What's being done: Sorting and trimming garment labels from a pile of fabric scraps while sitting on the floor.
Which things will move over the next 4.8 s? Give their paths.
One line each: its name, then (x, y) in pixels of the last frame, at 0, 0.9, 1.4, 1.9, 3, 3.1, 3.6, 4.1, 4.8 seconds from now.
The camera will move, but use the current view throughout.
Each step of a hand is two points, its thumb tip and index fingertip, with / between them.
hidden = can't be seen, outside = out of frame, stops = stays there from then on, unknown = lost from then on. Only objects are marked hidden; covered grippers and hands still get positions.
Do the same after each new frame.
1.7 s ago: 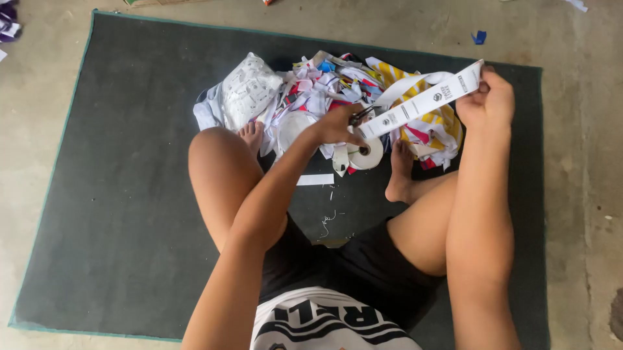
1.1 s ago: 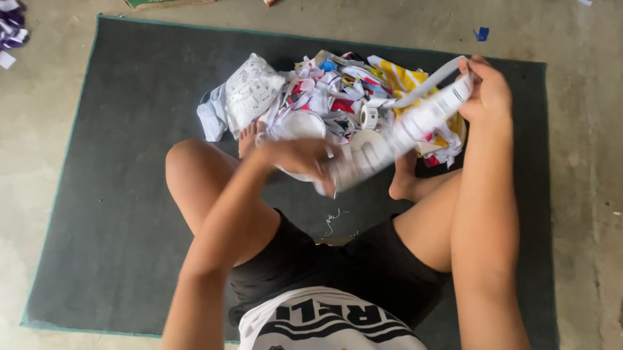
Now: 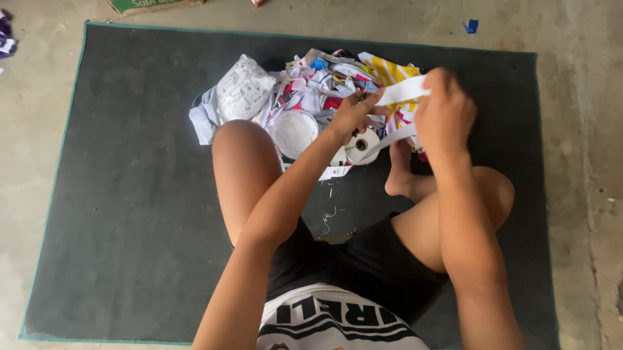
white printed label ribbon: (401, 92) (368, 146) (347, 141) (374, 102) (414, 97) (418, 93) (460, 103) (407, 109) (475, 182)
thread snips with black blades: (362, 97) (347, 95) (346, 106) (352, 105) (334, 87) (334, 86) (356, 142) (393, 32) (463, 133)
left hand: (382, 90)/(375, 98) (375, 96)/(367, 99) (362, 110)/(356, 118) (369, 116)/(363, 119) (358, 88)/(357, 96) (358, 88)/(358, 95) (390, 93)/(397, 123) (427, 45)/(411, 57) (485, 168)/(468, 169)
right hand: (431, 93)/(429, 86) (377, 153)/(365, 132) (377, 92)/(372, 112) (380, 85)/(380, 92) (453, 31)/(456, 33) (465, 27)/(471, 26) (505, 114)/(500, 112) (495, 84)/(449, 117) (433, 45)/(405, 67)

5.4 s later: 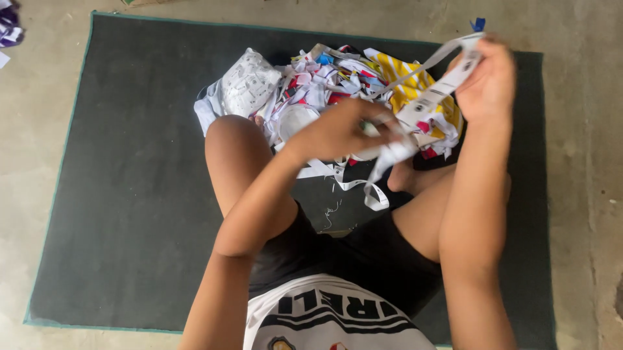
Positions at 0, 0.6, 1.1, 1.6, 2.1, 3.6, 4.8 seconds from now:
white printed label ribbon: (438, 92) (401, 99) (400, 108) (397, 111) (394, 116) (404, 94) (365, 115)
thread snips with black blades: (370, 127) (314, 78) (313, 81) (314, 81) (317, 81) (358, 107) (330, 96)
left hand: (397, 141)/(401, 138) (340, 80)/(335, 74) (338, 81)/(335, 76) (336, 84)/(333, 81) (339, 87)/(334, 81) (384, 124)/(388, 106) (364, 96)/(350, 104)
right hand: (478, 42)/(482, 40) (416, 67)/(420, 72) (423, 68)/(424, 73) (411, 75)/(414, 80) (407, 80)/(408, 79) (410, 71)/(414, 61) (392, 91)/(369, 113)

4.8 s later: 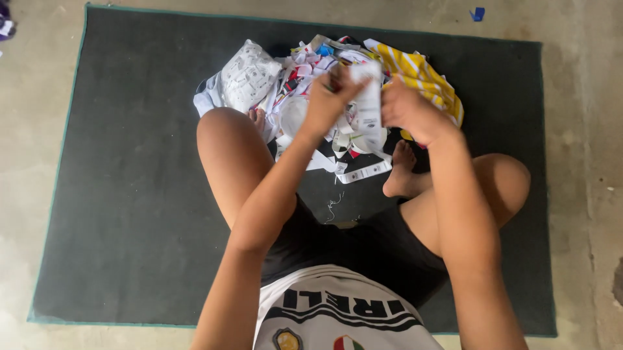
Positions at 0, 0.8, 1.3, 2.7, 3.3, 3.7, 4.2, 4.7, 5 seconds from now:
white printed label ribbon: (368, 102) (403, 113) (406, 97) (388, 92) (399, 100) (518, 132) (403, 99) (404, 95) (376, 128)
thread snips with black blades: (333, 83) (361, 130) (365, 114) (342, 96) (310, 78) (329, 91) (365, 115) (360, 118) (352, 106)
left hand: (367, 83)/(353, 91) (392, 143)/(376, 146) (396, 124)/(392, 119) (371, 116)/(372, 120) (328, 79)/(322, 90) (356, 109)/(342, 125) (397, 126)/(396, 115) (390, 131)/(388, 135) (394, 111)/(369, 123)
right hand: (395, 78)/(371, 101) (465, 39)/(453, 34) (416, 58)/(411, 54) (446, 43)/(419, 72) (453, 130)/(456, 121) (591, 95)/(602, 69) (412, 70)/(407, 61) (430, 56)/(424, 93) (376, 99)/(372, 84)

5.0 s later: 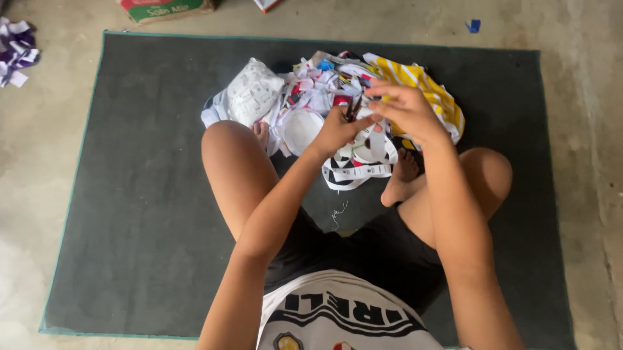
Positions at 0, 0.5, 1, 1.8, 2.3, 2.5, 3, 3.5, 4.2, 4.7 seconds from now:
white printed label ribbon: (372, 131) (374, 120) (347, 114) (399, 101) (361, 114) (354, 116) (356, 100) (364, 113) stops
thread snips with black blades: (349, 112) (405, 75) (395, 117) (427, 101) (403, 101) (394, 103) (401, 87) (384, 102) (381, 106) (381, 106)
left hand: (388, 115)/(366, 127) (375, 107)/(385, 118) (343, 81)/(343, 90) (382, 126)/(390, 101) (364, 100)/(357, 84) (350, 93)/(341, 71) (364, 105)/(357, 65) (372, 118)/(372, 77) stops
right hand: (372, 104)/(368, 90) (437, 51)/(435, 51) (408, 71)/(364, 86) (426, 74)/(394, 71) (387, 111)/(405, 102) (387, 115)/(398, 124) (389, 101)/(406, 101) (385, 98)/(397, 112) (388, 98)/(391, 115) (384, 107)/(389, 112)

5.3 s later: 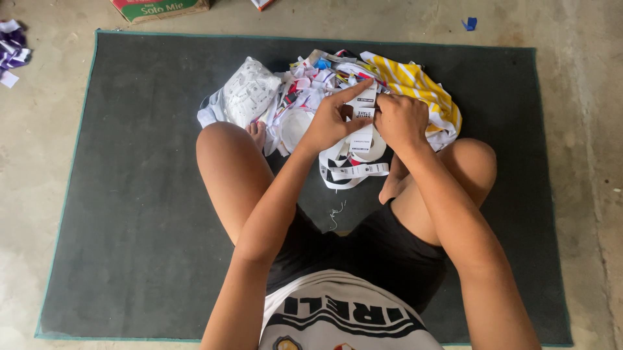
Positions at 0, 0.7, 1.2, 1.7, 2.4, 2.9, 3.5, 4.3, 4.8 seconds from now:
white printed label ribbon: (363, 115) (364, 115) (363, 113) (364, 110) (365, 99) (364, 123) (362, 123) (357, 107) (351, 106)
thread snips with black blades: (377, 108) (376, 108) (375, 107) (374, 108) (402, 92) (404, 92) (404, 94) (377, 112) (396, 102)
single white garment label: hidden hidden hidden hidden (361, 134) (342, 107) (306, 117) hidden hidden
left hand: (372, 120)/(372, 80) (372, 121)/(373, 82) (371, 119)/(371, 78) (371, 123)/(373, 79) (371, 123)/(373, 80) (355, 114)/(350, 74) (310, 123)/(303, 100) (362, 109)/(360, 75) (356, 106)/(357, 72)
right hand: (385, 103)/(386, 113) (386, 108)/(384, 113) (385, 103)/(384, 112) (379, 107)/(384, 113) (384, 93)/(385, 100) (380, 98)/(383, 99) (381, 100)/(382, 100) (361, 128)/(369, 132) (385, 111)/(393, 115)

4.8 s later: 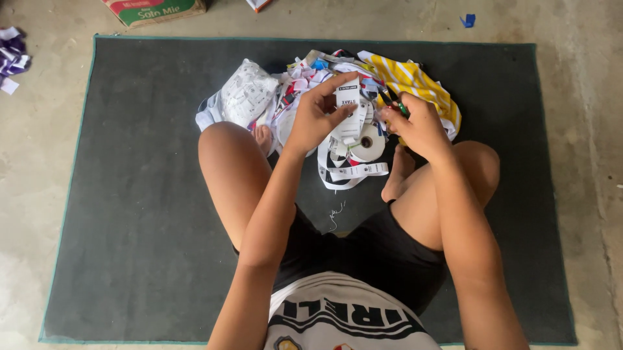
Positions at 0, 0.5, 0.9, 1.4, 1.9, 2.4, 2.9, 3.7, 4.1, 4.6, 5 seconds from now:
white printed label ribbon: (349, 107) (358, 115) (365, 123) (366, 123) (366, 124) (366, 124) (366, 124) (366, 122) (367, 102) (376, 99) (367, 113)
thread snips with black blades: (394, 102) (389, 107) (385, 111) (385, 113) (384, 113) (383, 112) (382, 112) (381, 112) (381, 108) (406, 91) (422, 86)
single white garment label: hidden hidden hidden hidden hidden hidden hidden hidden (363, 136) (360, 136) (314, 122)
left hand: (353, 107)/(354, 73) (364, 121)/(368, 80) (371, 126)/(379, 90) (372, 129)/(380, 91) (373, 128)/(379, 91) (373, 129)/(379, 91) (372, 130)/(379, 92) (373, 129)/(380, 92) (371, 128)/(377, 87) (369, 125)/(378, 85) (320, 130)/(316, 112)
right hand: (384, 111)/(391, 115) (383, 104)/(399, 109) (389, 107)/(398, 120) (388, 111)/(396, 121) (389, 112)/(397, 121) (391, 112)/(397, 120) (393, 112)/(395, 120) (394, 112)/(395, 123) (386, 103)/(392, 111) (380, 99)/(386, 99) (394, 94)/(399, 92)

